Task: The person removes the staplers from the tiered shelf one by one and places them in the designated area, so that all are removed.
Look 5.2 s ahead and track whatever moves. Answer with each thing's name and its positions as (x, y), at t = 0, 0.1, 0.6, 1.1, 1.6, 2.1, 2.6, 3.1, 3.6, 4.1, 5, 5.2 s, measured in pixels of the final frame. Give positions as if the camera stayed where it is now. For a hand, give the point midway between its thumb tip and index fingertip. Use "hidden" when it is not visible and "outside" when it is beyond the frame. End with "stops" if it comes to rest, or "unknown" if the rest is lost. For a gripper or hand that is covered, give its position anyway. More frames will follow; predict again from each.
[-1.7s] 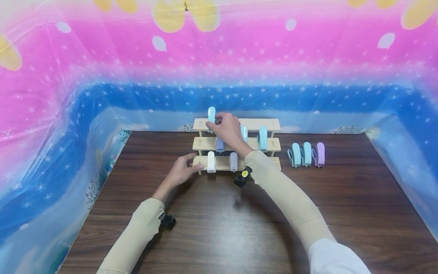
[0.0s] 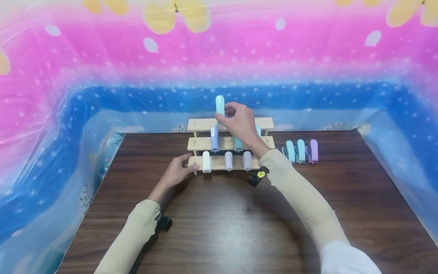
light blue mini stapler: (220, 107) (223, 107) (236, 107) (253, 107) (267, 107) (282, 112) (298, 117) (315, 122) (325, 128) (330, 136) (326, 147) (325, 148)
right hand: (215, 113) (218, 113) (230, 113) (245, 113) (259, 114) (273, 117) (288, 121) (306, 124) (317, 129) (321, 136) (318, 147) (318, 148)

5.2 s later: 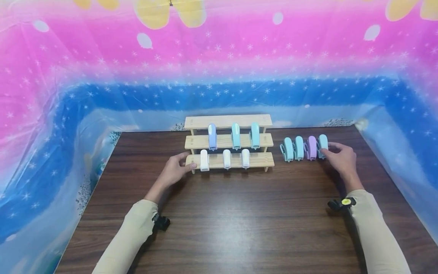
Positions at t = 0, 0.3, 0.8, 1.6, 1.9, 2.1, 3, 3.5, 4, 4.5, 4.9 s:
right hand: (316, 145) (316, 146) (317, 145) (317, 130) (309, 128) (298, 129) (265, 132) (255, 134) (250, 134) stops

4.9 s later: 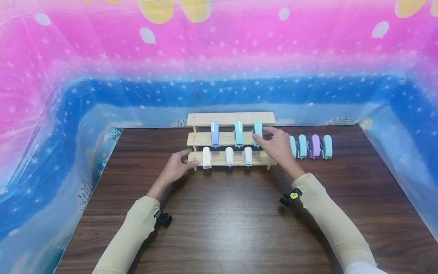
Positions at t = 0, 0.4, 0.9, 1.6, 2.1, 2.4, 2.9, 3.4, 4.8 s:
mint green mini stapler: (258, 133) (259, 133) (261, 134) (271, 131) (284, 130) (293, 129) (314, 127) (336, 128) (350, 138)
right hand: (250, 133) (251, 134) (254, 135) (264, 132) (276, 131) (284, 129) (305, 127) (325, 129) (340, 137)

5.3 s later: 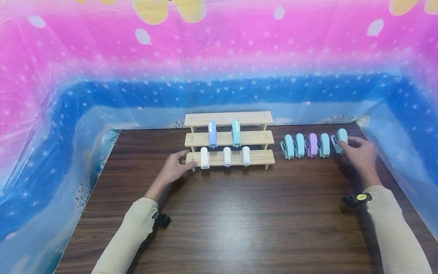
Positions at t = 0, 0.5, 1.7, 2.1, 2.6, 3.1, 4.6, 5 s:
right hand: (333, 139) (329, 140) (329, 134) (318, 129) (299, 127) (281, 126) (238, 129) (234, 130)

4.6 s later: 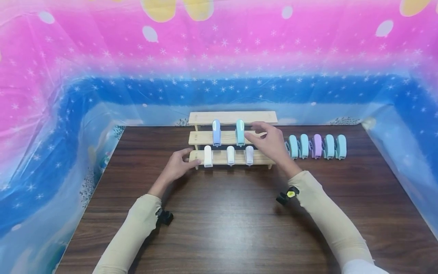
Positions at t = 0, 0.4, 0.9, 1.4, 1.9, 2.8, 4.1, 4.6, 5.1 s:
mint green mini stapler: (240, 132) (240, 132) (241, 132) (240, 132) (240, 132) (248, 133) (282, 132) (301, 129) (321, 130)
right hand: (242, 129) (238, 129) (236, 131) (235, 132) (235, 133) (243, 134) (275, 133) (292, 130) (312, 130)

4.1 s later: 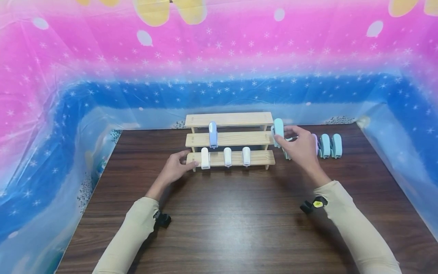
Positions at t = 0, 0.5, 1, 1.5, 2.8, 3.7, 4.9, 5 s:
mint green mini stapler: (278, 132) (296, 129) (316, 129) (334, 129) (353, 139) (348, 144) stops
right hand: (271, 133) (287, 130) (307, 130) (325, 130) (343, 138) (340, 142) (338, 125) (335, 123)

